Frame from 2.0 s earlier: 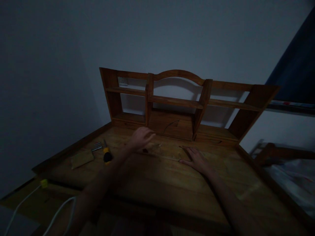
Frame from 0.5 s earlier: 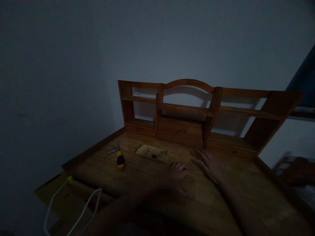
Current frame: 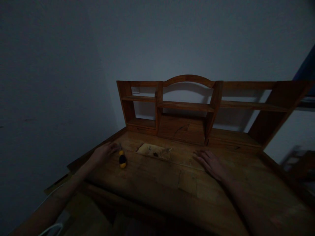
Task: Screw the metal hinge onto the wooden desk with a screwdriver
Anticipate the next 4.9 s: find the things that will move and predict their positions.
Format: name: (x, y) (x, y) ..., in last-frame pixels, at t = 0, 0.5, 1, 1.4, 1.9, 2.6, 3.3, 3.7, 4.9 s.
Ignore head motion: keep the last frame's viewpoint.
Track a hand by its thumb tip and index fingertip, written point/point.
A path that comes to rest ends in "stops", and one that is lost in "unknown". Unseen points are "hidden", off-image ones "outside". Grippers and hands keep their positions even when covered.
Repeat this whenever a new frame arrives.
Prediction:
small metal hinge: (115, 146) (116, 145) (186, 144) (192, 151) (192, 153) (194, 152) (193, 152) (193, 152) (193, 149)
right hand: (200, 159)/(196, 154) (199, 159)/(195, 154) (195, 159)/(195, 147) (193, 159)/(193, 148) (193, 160)/(194, 149) (195, 160)/(195, 149) (194, 160)/(194, 151) (194, 160)/(194, 150) (196, 158)/(195, 145)

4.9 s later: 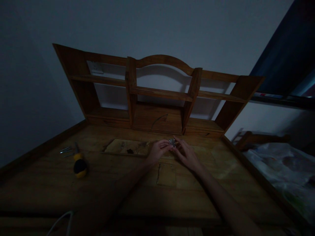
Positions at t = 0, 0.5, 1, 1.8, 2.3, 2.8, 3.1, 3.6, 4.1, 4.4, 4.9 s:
left hand: (174, 147)/(171, 144) (175, 147)/(172, 145) (174, 147)/(170, 145) (171, 146)/(174, 148) (173, 148)/(175, 147) (174, 148)/(174, 148) (176, 149)/(175, 148) (174, 148)/(175, 148) (175, 149)/(177, 151) (175, 149)/(175, 148) (176, 150)/(175, 147)
right hand: (175, 150)/(174, 137) (174, 152)/(172, 138) (176, 149)/(173, 145) (176, 150)/(171, 143) (177, 150)/(172, 143) (178, 150)/(174, 148) (180, 152)/(173, 148) stops

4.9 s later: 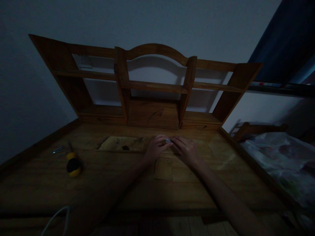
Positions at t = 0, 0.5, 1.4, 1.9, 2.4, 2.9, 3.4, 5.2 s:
small metal hinge: (168, 140) (167, 139) (169, 140) (168, 139) (169, 139) (169, 138) (168, 138) (162, 151)
left hand: (172, 144)/(171, 142) (170, 142)/(170, 140) (168, 138)/(168, 138) (169, 141)/(168, 141) (169, 140)/(168, 140) (166, 138)/(166, 137) (167, 139)/(166, 136) (156, 136)/(157, 137)
right hand: (173, 145)/(169, 140) (173, 144)/(170, 137) (171, 144)/(168, 135) (171, 144)/(168, 139) (172, 143)/(169, 136) (173, 143)/(171, 134) (173, 143)/(171, 139) (164, 146)/(164, 147)

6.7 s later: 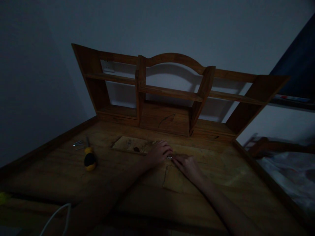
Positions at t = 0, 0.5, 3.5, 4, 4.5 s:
left hand: (172, 152)/(173, 152) (171, 149)/(172, 151) (170, 148)/(170, 145) (170, 153)/(170, 151) (170, 154)/(172, 152)

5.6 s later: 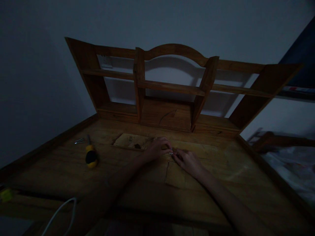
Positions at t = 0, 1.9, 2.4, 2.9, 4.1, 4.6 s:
yellow and black screwdriver: (91, 155) (109, 117) (219, 96) (193, 119) (183, 120) (179, 121)
right hand: (174, 155)/(173, 155) (104, 121)/(103, 112) (203, 93)/(213, 89) (184, 118)/(191, 113) (177, 120)/(183, 116) (172, 119)/(173, 112)

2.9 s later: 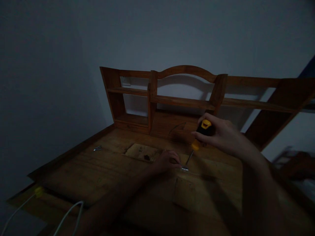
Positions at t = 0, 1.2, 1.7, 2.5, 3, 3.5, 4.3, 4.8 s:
yellow and black screwdriver: (202, 134) (192, 134) (188, 135) (187, 135) (188, 135) (189, 137) stops
right hand: (193, 133)/(200, 128) (186, 135)/(192, 130) (181, 133)/(182, 126) (184, 129)/(181, 121) (184, 130)/(183, 125) (184, 131)/(184, 122) (190, 132)/(186, 124) (188, 132)/(187, 129)

